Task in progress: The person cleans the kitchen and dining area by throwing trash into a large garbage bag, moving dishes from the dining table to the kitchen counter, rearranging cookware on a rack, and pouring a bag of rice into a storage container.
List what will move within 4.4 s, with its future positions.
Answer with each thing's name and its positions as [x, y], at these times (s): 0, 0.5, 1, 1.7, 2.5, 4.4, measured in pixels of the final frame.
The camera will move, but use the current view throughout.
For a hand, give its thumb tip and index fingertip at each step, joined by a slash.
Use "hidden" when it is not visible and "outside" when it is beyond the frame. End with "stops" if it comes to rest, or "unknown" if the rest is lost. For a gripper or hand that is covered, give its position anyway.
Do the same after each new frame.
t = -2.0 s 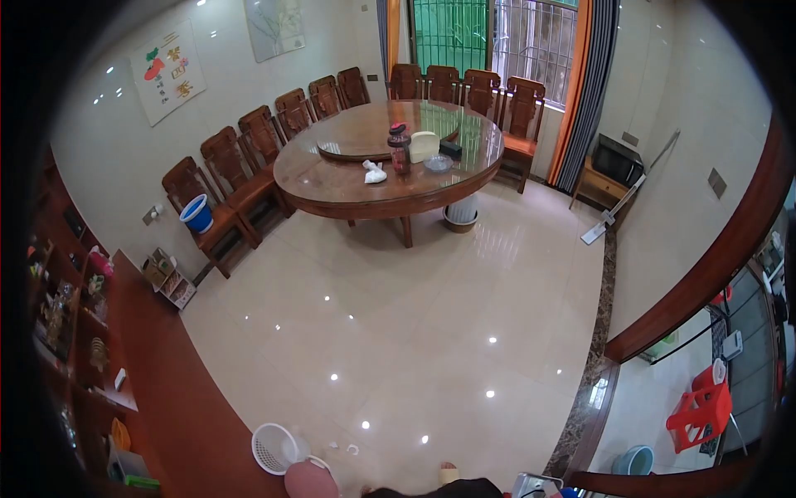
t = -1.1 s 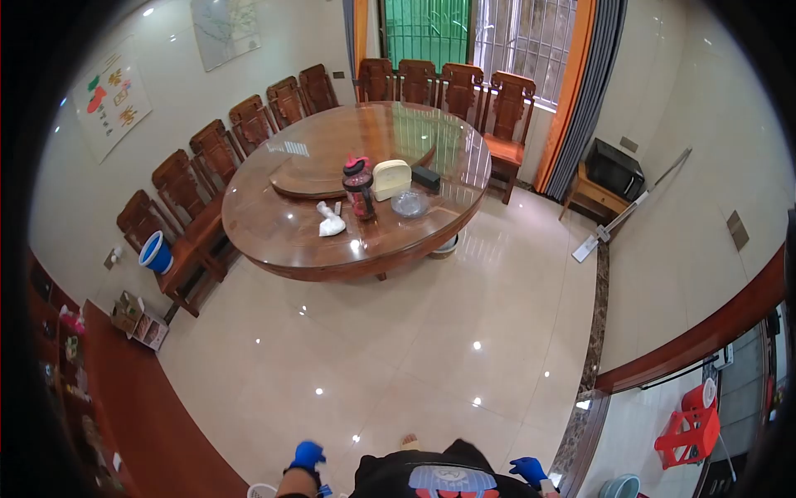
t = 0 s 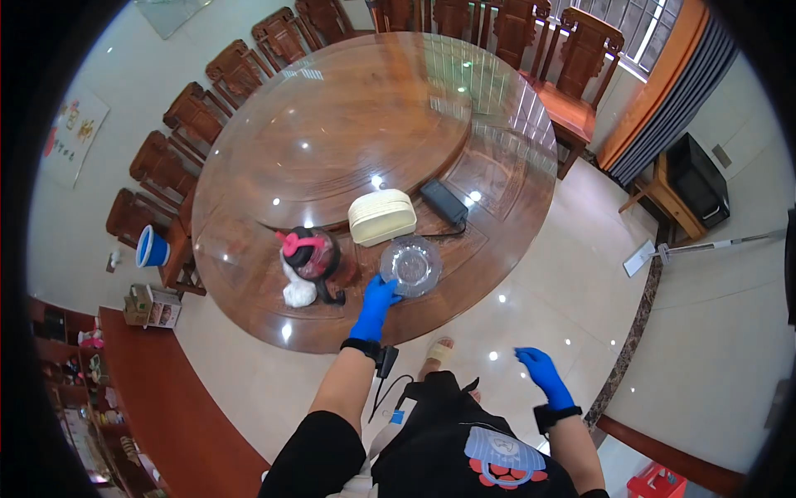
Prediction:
clear glass dish: [410, 266] [450, 281] [529, 315] outside outside hidden
stack of cream rectangular trays: [382, 217] [381, 216] [381, 223] [574, 439] outside hidden
left hand: [394, 279]/[392, 275] [384, 241]/[390, 248] [386, 235]/[391, 229] [617, 470]/[623, 461] outside unknown
right hand: [522, 355]/[518, 350] [472, 293]/[475, 290] [539, 334]/[537, 323] outside outside unknown

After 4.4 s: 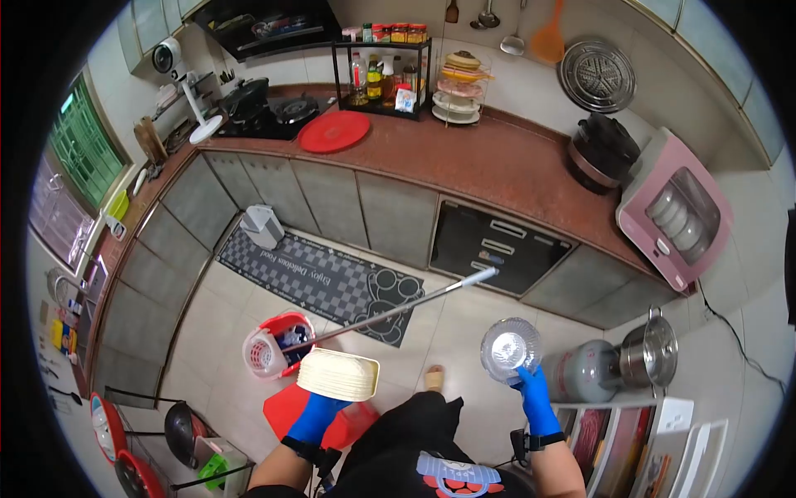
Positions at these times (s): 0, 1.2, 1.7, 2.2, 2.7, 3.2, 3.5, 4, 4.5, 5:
clear glass dish: [511, 350] [538, 139] [529, 124] [520, 125] [520, 125] hidden hidden hidden hidden hidden
stack of cream rectangular trays: [338, 375] [499, 122] stops
round red tray: [333, 131] [333, 131] [333, 131] [335, 133] [347, 166] [368, 351] [350, 485] [276, 492] [189, 475] [170, 469]
left hand: [353, 379]/[353, 363] [500, 123]/[497, 124] [496, 120]/[498, 123] [342, 143]/[348, 148] [354, 194]/[365, 200] [409, 407]/[426, 403] outside outside outside outside
right hand: [521, 370]/[522, 359] [545, 146]/[546, 147] [537, 135]/[536, 138] [547, 138]/[539, 138] [468, 147]/[461, 155] [409, 282]/[395, 285] [360, 425]/[350, 422] [283, 456]/[286, 457] [191, 451]/[192, 452] [167, 455]/[167, 446]

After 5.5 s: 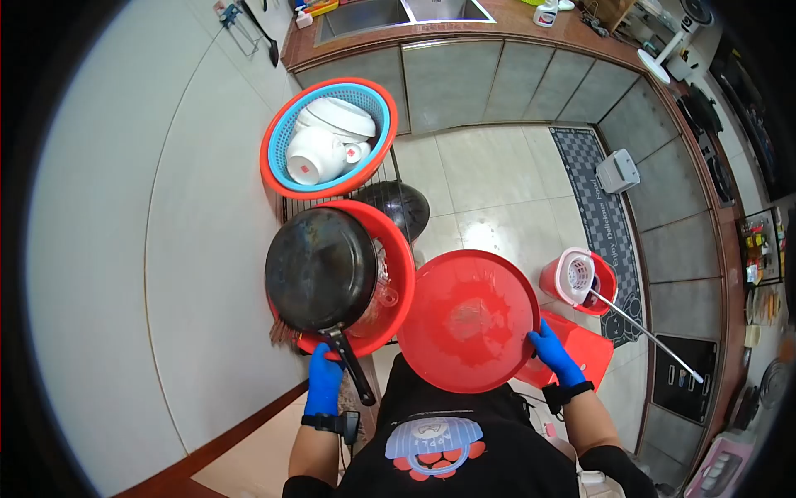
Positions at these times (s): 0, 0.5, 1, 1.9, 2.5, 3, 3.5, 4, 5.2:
round red tray: [469, 321] [433, 272] [403, 255] [420, 252] hidden hidden hidden hidden hidden
red basin with glassware and frying pan: [341, 279] [337, 288] [328, 283] [405, 179] stops
black wok: [398, 209] [398, 209] [398, 209] [398, 209] [398, 209] [396, 197] [382, 192] [370, 192] [386, 185]
domed steel lid: hidden hidden hidden hidden hidden hidden [411, 200] [396, 187] [415, 189]
left hand: [325, 346]/[330, 336] [311, 366]/[316, 359] [317, 347]/[320, 341] [381, 283]/[359, 274] [449, 235]/[453, 231] [424, 213]/[422, 214] [403, 196]/[407, 195] [385, 191]/[387, 191] [410, 192]/[416, 185]
right hand: [532, 334]/[531, 315] [477, 284]/[478, 258] [405, 272]/[404, 257] [506, 251]/[499, 252] [506, 236]/[499, 235] [500, 238]/[494, 237] [500, 233]/[493, 234] stops

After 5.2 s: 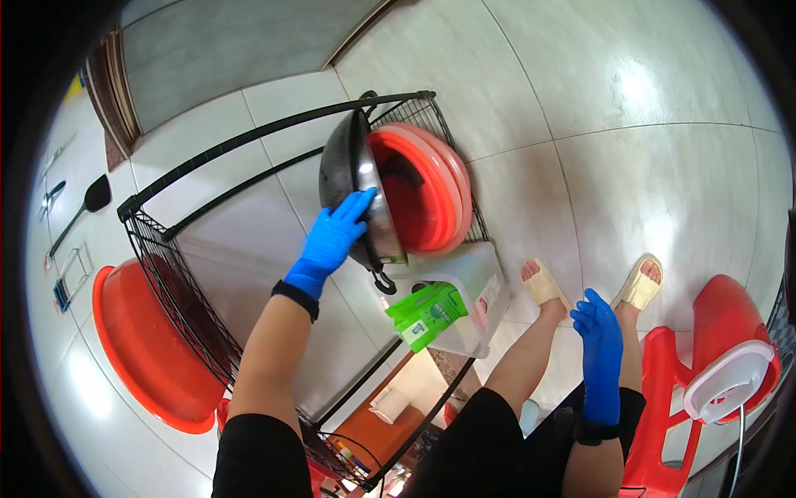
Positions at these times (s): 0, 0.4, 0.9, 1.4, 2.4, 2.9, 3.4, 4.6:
black wok: [342, 184] [358, 181] [369, 181] [373, 181] [334, 186] [340, 190] [374, 180] [375, 190]
domed steel lid: [379, 199] [423, 182] [423, 182] [427, 184] [409, 184] [526, 180] [648, 216] [668, 226]
left hand: [361, 228]/[373, 195] [371, 234]/[373, 230] [396, 228]/[398, 223] [406, 230]/[406, 224] [327, 218]/[309, 190] [329, 221]/[309, 192] [395, 218]/[392, 179] [486, 216]/[464, 178]
right hand: [603, 309]/[591, 294] [602, 310]/[590, 296] [596, 309]/[585, 295] [581, 303]/[573, 290] [473, 211]/[457, 217] [619, 262]/[611, 246] [650, 325]/[668, 311] [709, 333]/[702, 305]

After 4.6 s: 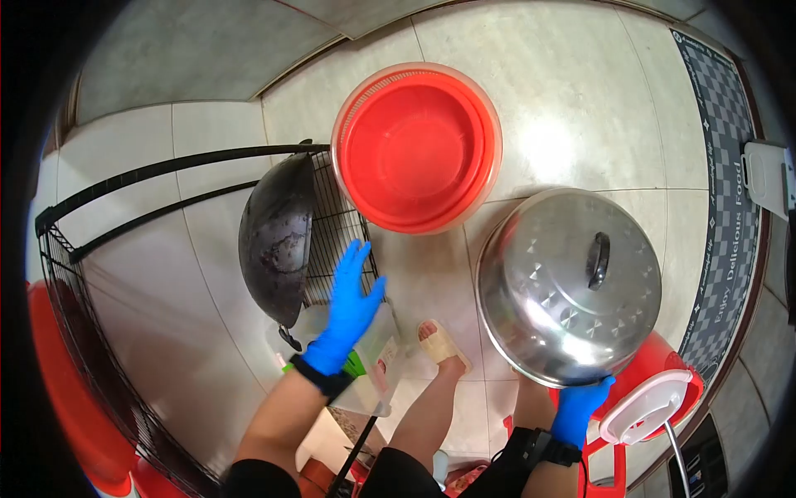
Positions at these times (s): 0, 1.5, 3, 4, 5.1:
domed steel lid: [568, 286] [574, 287] [571, 306] [583, 336] hidden
stack of red plastic baskets: [417, 148] [336, 255] [353, 302] hidden hidden
clear plastic storage bin: [361, 361] [361, 361] [361, 361] [364, 387] [187, 495]
green rice bag: [351, 365] [351, 365] [351, 365] [354, 385] [199, 491]
left hand: [387, 285]/[368, 245] [335, 299]/[350, 285] [384, 395]/[407, 390] [425, 418]/[430, 426] outside
right hand: [616, 375]/[606, 352] [629, 374]/[617, 353] [619, 371]/[614, 354] [677, 396]/[663, 362] unknown

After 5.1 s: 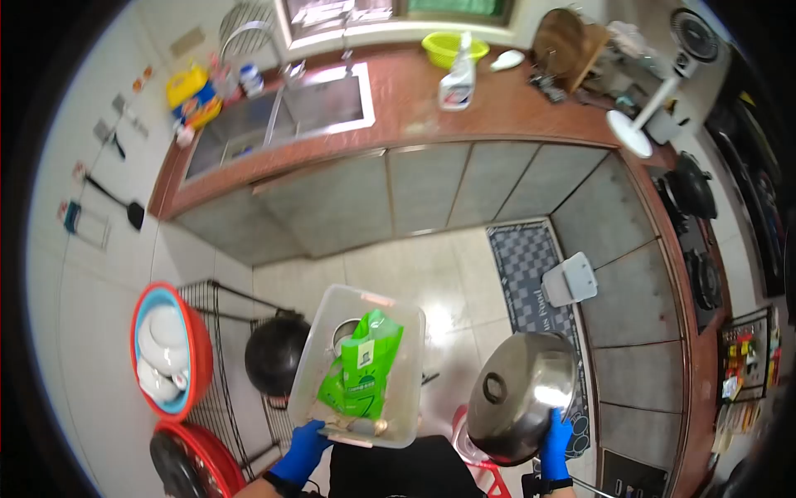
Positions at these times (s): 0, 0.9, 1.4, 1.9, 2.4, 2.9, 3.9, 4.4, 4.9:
domed steel lid: [522, 396] [622, 132] [558, 124] [539, 126] [540, 99] [531, 82] stops
clear plastic storage bin: [357, 366] [420, 77] [434, 64] [428, 61] [417, 60] [413, 60] [413, 60] [413, 60] hidden
green rice bag: [362, 365] [413, 84] [416, 71] [408, 74] [409, 81] [412, 85] [415, 90] outside [621, 173]
white spray bottle: [458, 78] [458, 78] [458, 78] [458, 78] [458, 78] [476, 60] [461, 4] hidden hidden
left hand: [330, 431]/[325, 424] [350, 61]/[348, 81] [409, 73]/[399, 86] [406, 77]/[401, 87] [378, 70]/[386, 87] [354, 101]/[375, 112] [373, 124]/[384, 130] [456, 124]/[460, 133] [646, 177]/[639, 157]
right hand: [555, 410]/[550, 412] [685, 179]/[670, 173] [618, 141]/[604, 139] [597, 142]/[583, 144] [593, 103]/[593, 100] [468, 61]/[473, 58] [413, 29]/[412, 22] outside [685, 144]/[686, 140]

